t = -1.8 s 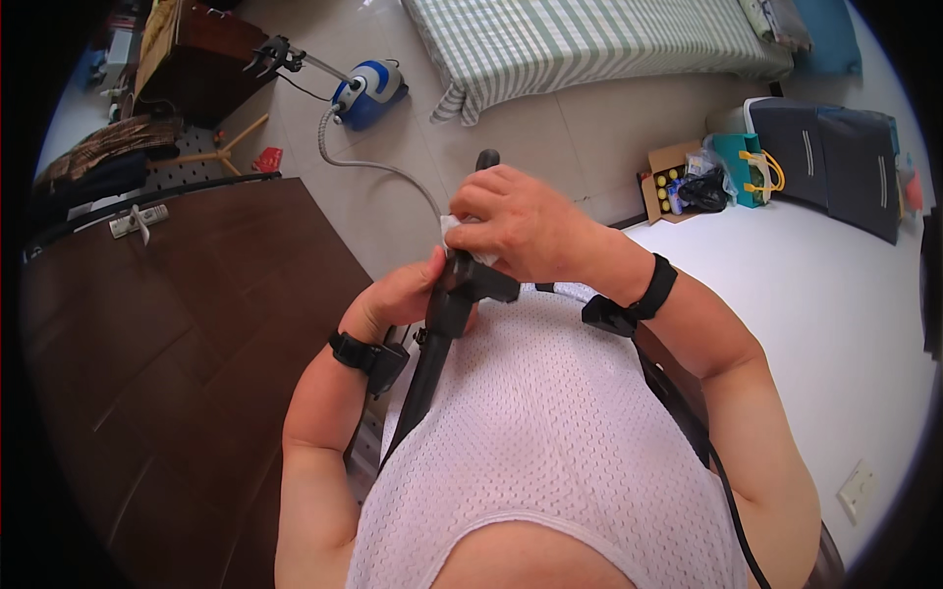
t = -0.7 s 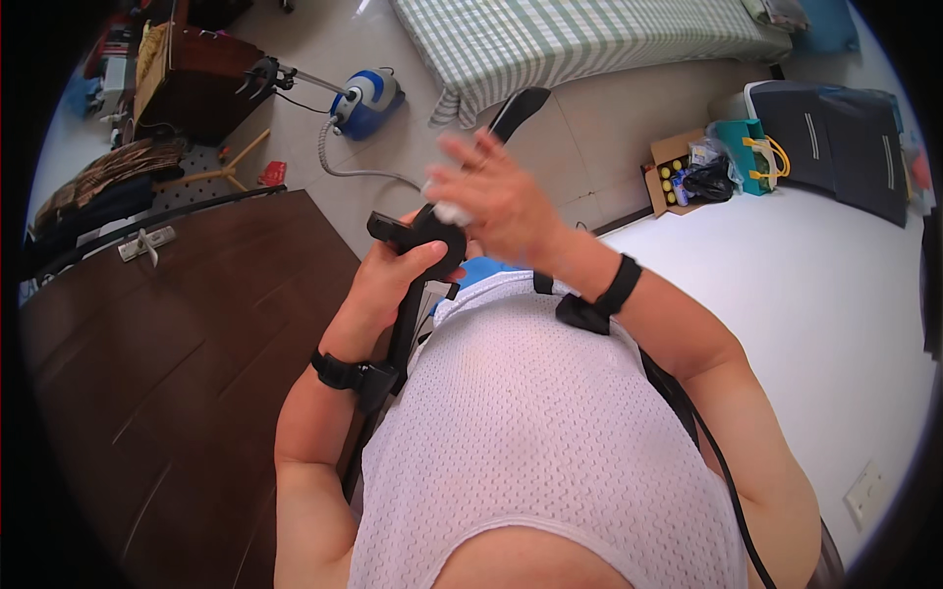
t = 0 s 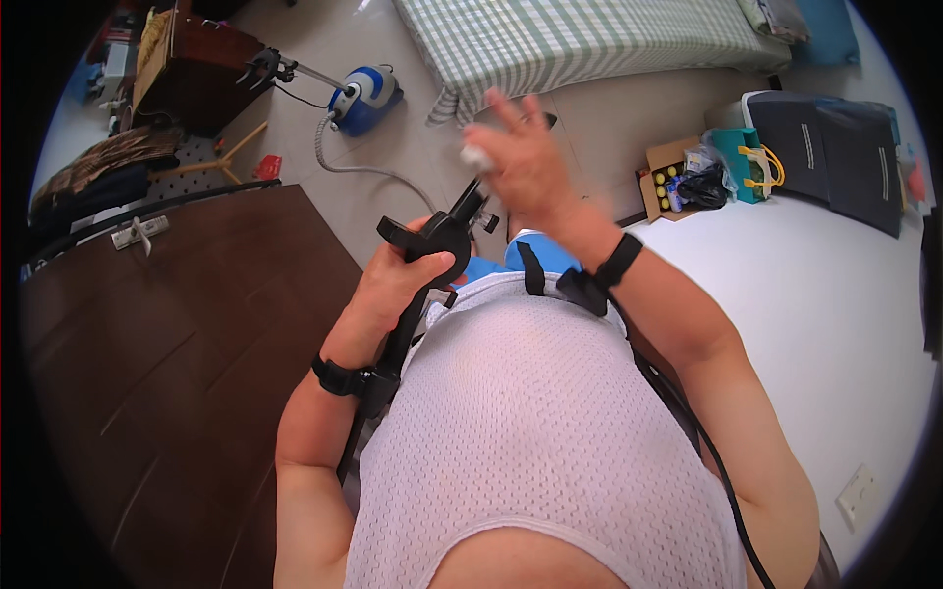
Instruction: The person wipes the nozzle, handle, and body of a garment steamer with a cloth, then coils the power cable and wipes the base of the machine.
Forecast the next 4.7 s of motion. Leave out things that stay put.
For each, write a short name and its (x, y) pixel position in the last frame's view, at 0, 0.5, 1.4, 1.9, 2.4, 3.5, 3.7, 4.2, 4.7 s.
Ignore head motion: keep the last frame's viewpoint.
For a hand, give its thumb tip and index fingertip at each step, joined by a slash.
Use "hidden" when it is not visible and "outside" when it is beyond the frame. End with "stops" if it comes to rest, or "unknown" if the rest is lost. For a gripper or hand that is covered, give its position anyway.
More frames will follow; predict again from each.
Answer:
black steamer hanger attachment: (442, 244) (435, 248) (431, 251) (444, 247) (451, 212) (455, 115) (431, 97) (367, 56) outside
white wiping cloth: (476, 158) (509, 131) (468, 188) (519, 137) (535, 132) (486, 88) (464, 64) outside outside
left hand: (452, 254)/(459, 232) (442, 252)/(454, 226) (441, 272)/(435, 225) (433, 255)/(443, 212) (430, 226)/(455, 188) (433, 130)/(453, 89) (414, 117)/(431, 72) (354, 74)/(356, 35) (415, 12)/outside
right hand: (479, 165)/(472, 148) (513, 137)/(503, 113) (481, 182)/(476, 176) (526, 138)/(523, 134) (522, 138)/(521, 118) (506, 65)/(492, 55) (474, 62)/(461, 50) outside outside

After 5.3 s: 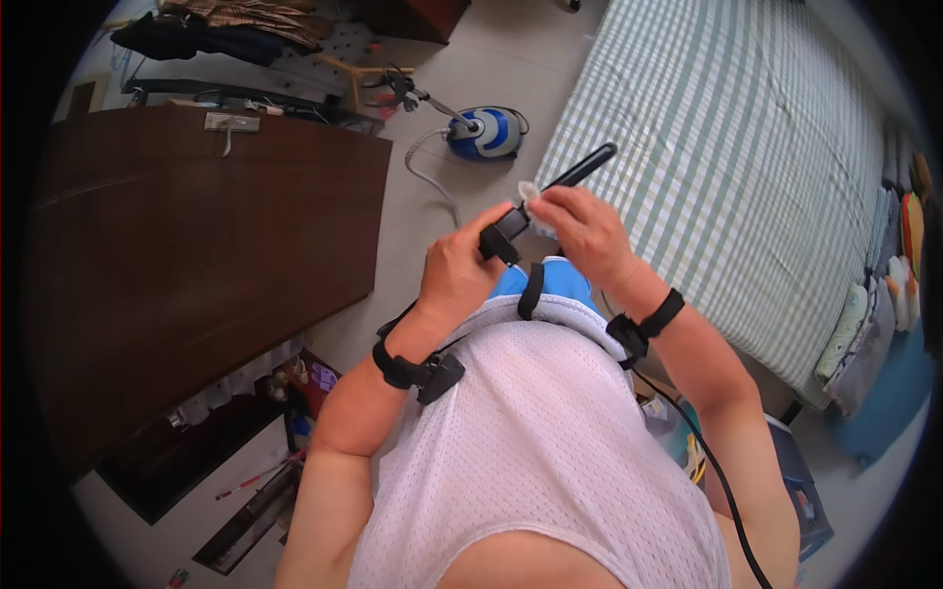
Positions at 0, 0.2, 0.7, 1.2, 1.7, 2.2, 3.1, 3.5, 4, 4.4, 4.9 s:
black steamer hanger attachment: (502, 231) (499, 226) (499, 210) (489, 223) (460, 228) (449, 262) (432, 254) (429, 242) (422, 251) (420, 260) (416, 268)
white wiping cloth: (532, 202) (599, 161) (567, 154) (527, 178) (529, 220) (456, 225) (439, 229) (449, 213) (431, 229) (425, 239) (411, 245)
left hand: (496, 250)/(502, 207) (505, 248)/(503, 207) (509, 236)/(503, 192) (485, 246)/(485, 202) (473, 246)/(463, 199) (466, 275)/(458, 239) (446, 261)/(435, 219) (432, 256)/(426, 214) (431, 257)/(424, 213) (432, 262)/(426, 221) (427, 275)/(424, 238)
right hand: (557, 217)/(542, 196) (602, 172)/(596, 150) (565, 168)/(564, 145) (539, 190)/(530, 170) (531, 218)/(531, 195) (475, 267)/(452, 250) (459, 244)/(451, 230) (462, 228)/(449, 212) (441, 250)/(430, 240) (436, 252)/(428, 242) (425, 231)/(416, 223)

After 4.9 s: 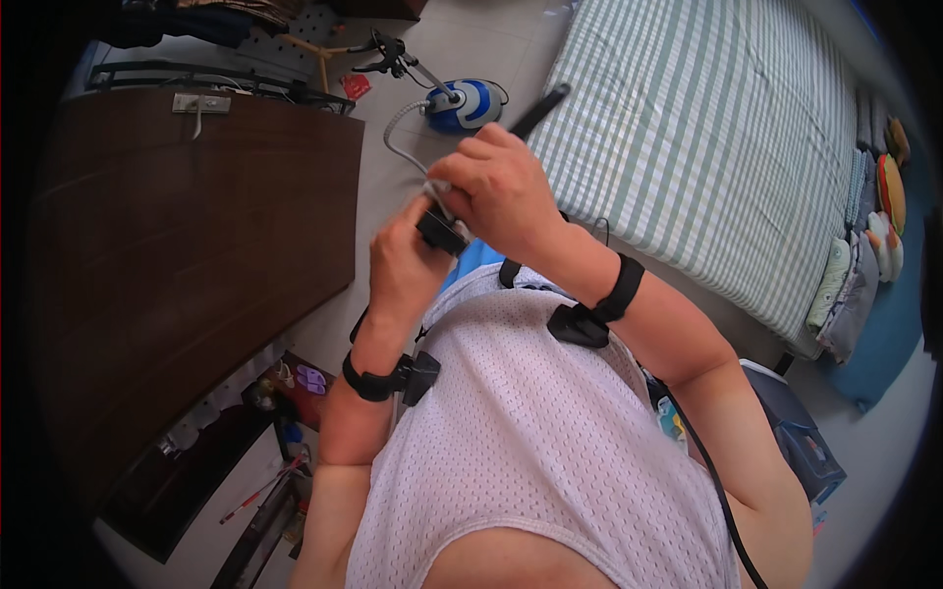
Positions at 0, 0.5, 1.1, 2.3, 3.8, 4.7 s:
black steamer hanger attachment: (445, 225) (447, 226) (438, 130) (416, 110) (464, 99) (494, 136)
white wiping cloth: (441, 197) (448, 207) (485, 144) (449, 133) (508, 99) (481, 90)
left hand: (457, 232)/(453, 190) (461, 235)/(451, 195) (423, 155)/(422, 103) (395, 116)/(375, 119) (447, 79)/(465, 78) (464, 113)/(484, 133)
right hand: (455, 181)/(447, 171) (460, 207)/(439, 195) (472, 133)/(465, 124) (450, 138)/(450, 124) (480, 93)/(474, 94) (505, 97)/(499, 76)

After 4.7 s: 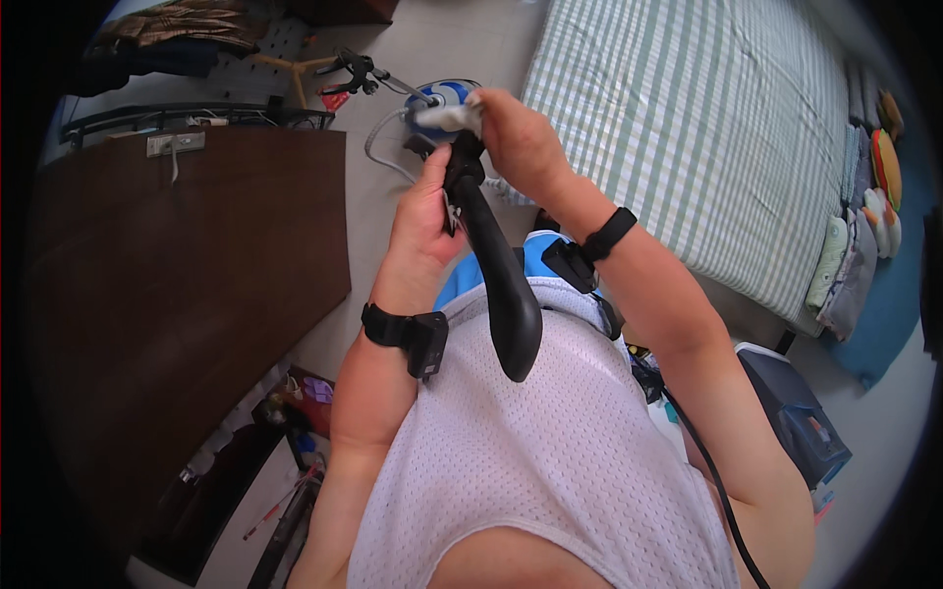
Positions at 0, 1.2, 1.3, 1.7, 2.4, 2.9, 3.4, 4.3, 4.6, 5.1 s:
black steamer hanger attachment: (466, 165) (452, 162) (448, 154) (543, 140) (656, 158) (625, 147) stops
white wiping cloth: (448, 116) (517, 186) (555, 182) (580, 196) (536, 144) (516, 122) (458, 97) (347, 63) (328, 88) (334, 84)
black power cable with plug: (463, 81) (463, 81) (463, 81) (463, 81) (463, 81) (463, 81) (307, 42) (230, 31) (264, 23) (276, 57)
left hand: (433, 142)/(456, 160) (432, 144)/(452, 154) (425, 133)/(446, 144) (524, 128)/(530, 134) (386, 174)/(402, 179) (339, 101)/(347, 103) (357, 75)/(364, 73) (280, 95)/(290, 88) (301, 86)/(319, 75) (327, 85)/(347, 89)
right hand: (474, 121)/(465, 99) (527, 185)/(520, 184) (561, 174)/(546, 173) (570, 206)/(567, 194) (651, 182)/(660, 185) (509, 125)/(518, 126) (372, 75)/(395, 73) (346, 53)/(353, 56) (318, 85)/(324, 90) (330, 67)/(329, 77)

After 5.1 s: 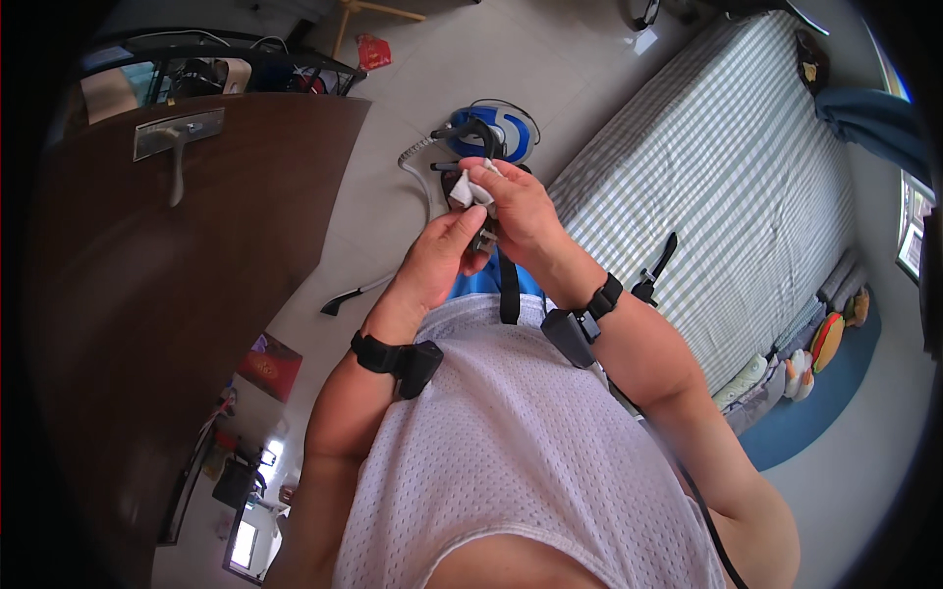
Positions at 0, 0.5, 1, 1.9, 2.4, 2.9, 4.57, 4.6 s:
white wiping cloth: (471, 190) (536, 135) (572, 172) (471, 190) (469, 223) (560, 165) (502, 199) (502, 194)
black power cable with plug: (485, 236) (519, 196) (498, 173) (490, 222) (506, 229) (485, 236) (540, 227) (540, 223)
left hand: (474, 205)/(491, 219) (489, 264)/(482, 255) (477, 217)/(459, 192) (478, 230)/(469, 199) (430, 255)/(421, 223) (316, 337)/(317, 290) (509, 298)/(495, 288) (506, 305)/(494, 294)
right hand: (477, 163)/(463, 165) (544, 125)/(531, 122) (582, 156)/(571, 131) (493, 196)/(481, 175) (479, 217)/(469, 203) (564, 172)/(560, 165) (511, 199)/(498, 199) (511, 195)/(500, 195)

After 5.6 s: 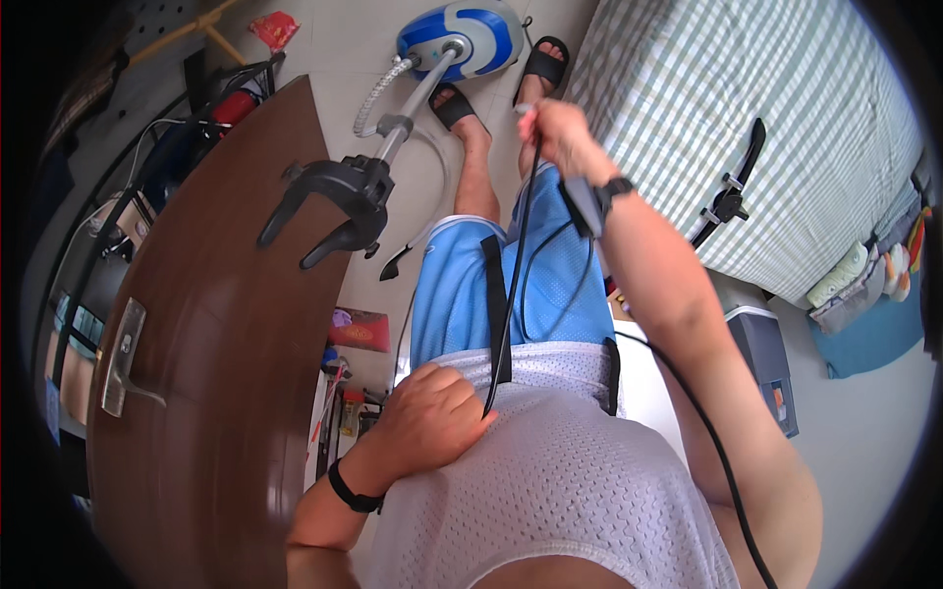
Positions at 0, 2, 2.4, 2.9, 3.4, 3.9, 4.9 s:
white wiping cloth: (525, 110) (521, 25) (534, 97) (524, 67) (532, 52) (543, 62) (709, 160)
black power cable with plug: (520, 250) (562, 116) (576, 141) (540, 132) (533, 127) (548, 128) (529, 89)
left hand: (491, 420)/(465, 422) (578, 225)/(554, 222) (585, 212)/(568, 214) (556, 214)/(531, 218) (548, 203)/(529, 215) (552, 213)/(528, 218) (544, 98)/(560, 131)
right hand: (537, 100)/(525, 105) (529, 38)/(527, 41) (528, 102)/(528, 107) (522, 62)/(520, 67) (531, 55)/(524, 58) (540, 61)/(536, 67) (709, 157)/(709, 145)

